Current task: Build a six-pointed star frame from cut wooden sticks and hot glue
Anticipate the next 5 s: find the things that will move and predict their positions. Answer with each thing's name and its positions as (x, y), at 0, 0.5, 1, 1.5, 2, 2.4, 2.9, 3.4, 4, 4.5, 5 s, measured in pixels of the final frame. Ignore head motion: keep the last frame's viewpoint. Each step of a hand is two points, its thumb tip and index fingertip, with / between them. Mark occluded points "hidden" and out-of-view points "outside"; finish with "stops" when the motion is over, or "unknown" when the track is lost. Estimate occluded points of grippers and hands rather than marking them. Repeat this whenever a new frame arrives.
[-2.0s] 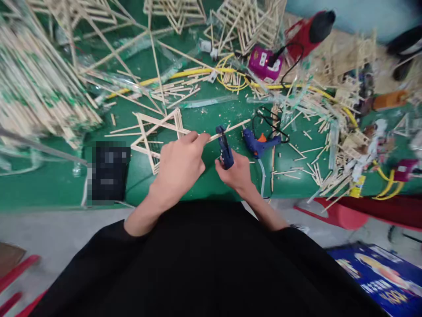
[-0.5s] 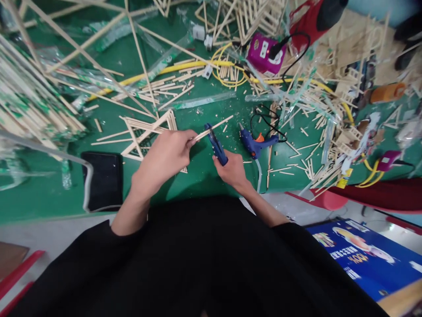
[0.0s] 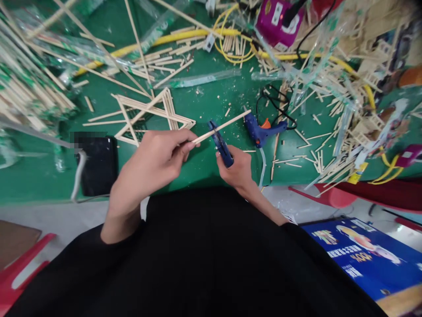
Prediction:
blue pipe cutter: (222, 145) (219, 154) (220, 150) (224, 148) (221, 151) (217, 151) (221, 149) (228, 142) (226, 144) (230, 141) (227, 146)
small bunch of wooden sticks: (211, 133) (216, 147) (203, 148) (207, 144) (213, 141) (214, 134) (218, 137) (219, 134) (213, 144) (215, 140) (214, 134)
left hand: (191, 144)/(195, 154) (190, 158)/(195, 167) (200, 161)/(197, 168) (194, 165)/(202, 166) (170, 176)/(196, 172) (167, 169)/(195, 159) (170, 170)/(195, 174) (185, 164)/(197, 166) (203, 169)/(205, 172) (194, 164)/(205, 167) (171, 169)/(201, 149)
right hand: (219, 154)/(217, 153) (221, 164)/(217, 153) (221, 163)/(218, 163) (227, 162)/(224, 158) (233, 166)/(227, 144) (229, 174)/(221, 148) (232, 165)/(228, 143) (236, 160)/(231, 145) (230, 158)/(228, 159) (239, 159)/(228, 153) (235, 168)/(223, 162)

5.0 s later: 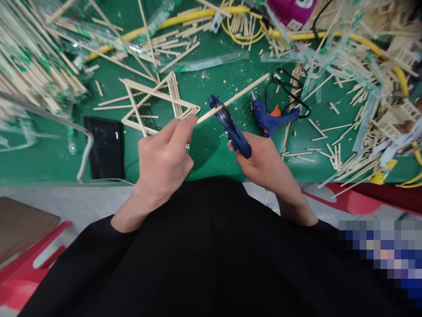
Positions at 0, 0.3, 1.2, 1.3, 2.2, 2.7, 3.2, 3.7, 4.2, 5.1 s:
blue pipe cutter: (231, 129) (232, 129) (223, 123) (224, 121) (295, 126) (298, 117) (284, 117) (268, 120) (262, 117) (255, 117)
small bunch of wooden sticks: (216, 110) (216, 111) (213, 99) (213, 95) (221, 110) (226, 120) (226, 126) (139, 102) (114, 98) (57, 99)
left hand: (171, 147)/(202, 127) (170, 143)/(198, 142) (178, 122)/(191, 129) (179, 118)/(189, 124) (221, 119)/(226, 120) (235, 139)/(238, 132) (221, 132)/(226, 129) (158, 112)/(162, 106) (121, 99)/(113, 101) (37, 123)/(40, 123)
right hand: (239, 154)/(226, 147) (237, 149)/(229, 140) (219, 134)/(225, 143) (219, 133)/(225, 141) (251, 134)/(250, 140) (259, 131)/(253, 136) (250, 130)/(247, 132) (242, 132)/(238, 135) (237, 131)/(234, 136) (233, 128)/(229, 133)

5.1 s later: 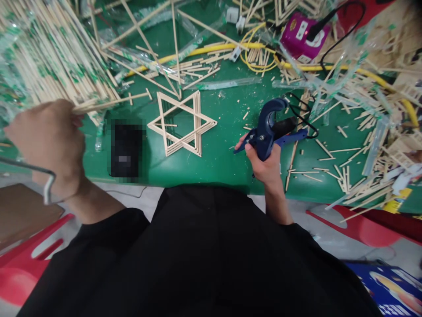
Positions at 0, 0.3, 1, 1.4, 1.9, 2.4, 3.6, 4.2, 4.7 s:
blue pipe cutter: (265, 134) (271, 130) (281, 136) (284, 135) (320, 138) (283, 134) (242, 148) (235, 146) (235, 146)
small bunch of wooden sticks: (99, 106) (135, 102) (243, 92) (255, 54) (252, 93) (250, 125) (226, 142) (228, 133) (226, 130)
right hand: (244, 142)/(240, 146) (246, 141)/(243, 144) (259, 144)/(252, 146) (262, 142)/(255, 145) (280, 143)/(275, 150) (291, 141)/(296, 122) (240, 157)/(248, 164) (232, 153)/(237, 162) (231, 152)/(236, 160)

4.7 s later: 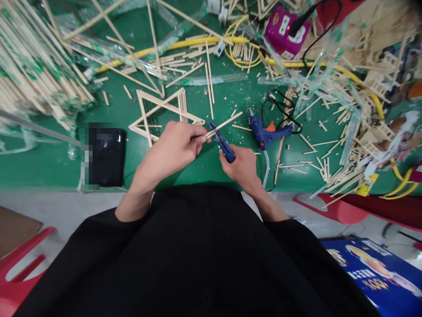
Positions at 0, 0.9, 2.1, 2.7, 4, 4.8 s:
blue pipe cutter: (224, 145) (226, 137) (249, 134) (263, 137) (265, 142) (206, 78)
small bunch of wooden sticks: (214, 131) (216, 117) (215, 63) (224, 102) (224, 126) (125, 116)
left hand: (199, 140)/(196, 153) (195, 127)/(203, 133) (217, 74)/(217, 69) (235, 104)/(232, 97) (237, 129)/(235, 132) (132, 120)/(133, 120)
right hand: (221, 151)/(226, 159) (221, 146)/(227, 155) (236, 143)/(241, 157) (244, 143)/(241, 157) (246, 148)/(243, 155) (201, 95)/(217, 83)

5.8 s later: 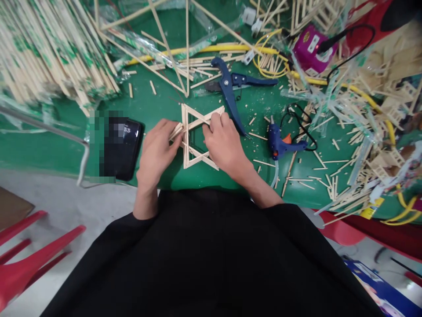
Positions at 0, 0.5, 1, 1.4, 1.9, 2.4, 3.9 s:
right hand: (207, 132)/(200, 135) (193, 143)/(194, 156) (253, 125)/(248, 142) (240, 155)/(259, 165) (216, 143)/(209, 135) (219, 141)/(217, 147) (205, 145)/(204, 150)

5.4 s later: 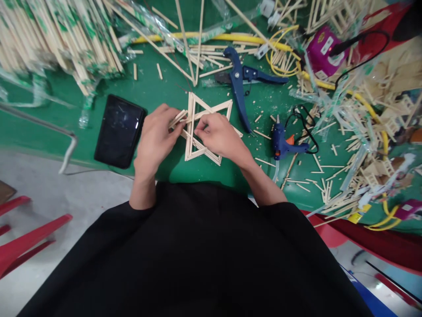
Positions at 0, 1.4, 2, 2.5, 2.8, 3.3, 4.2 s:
right hand: (197, 130)/(197, 136) (196, 125)/(202, 136) (200, 114)/(200, 127) (205, 98)/(212, 120) (245, 120)/(243, 136) (189, 137)/(194, 143) (204, 115)/(205, 125)

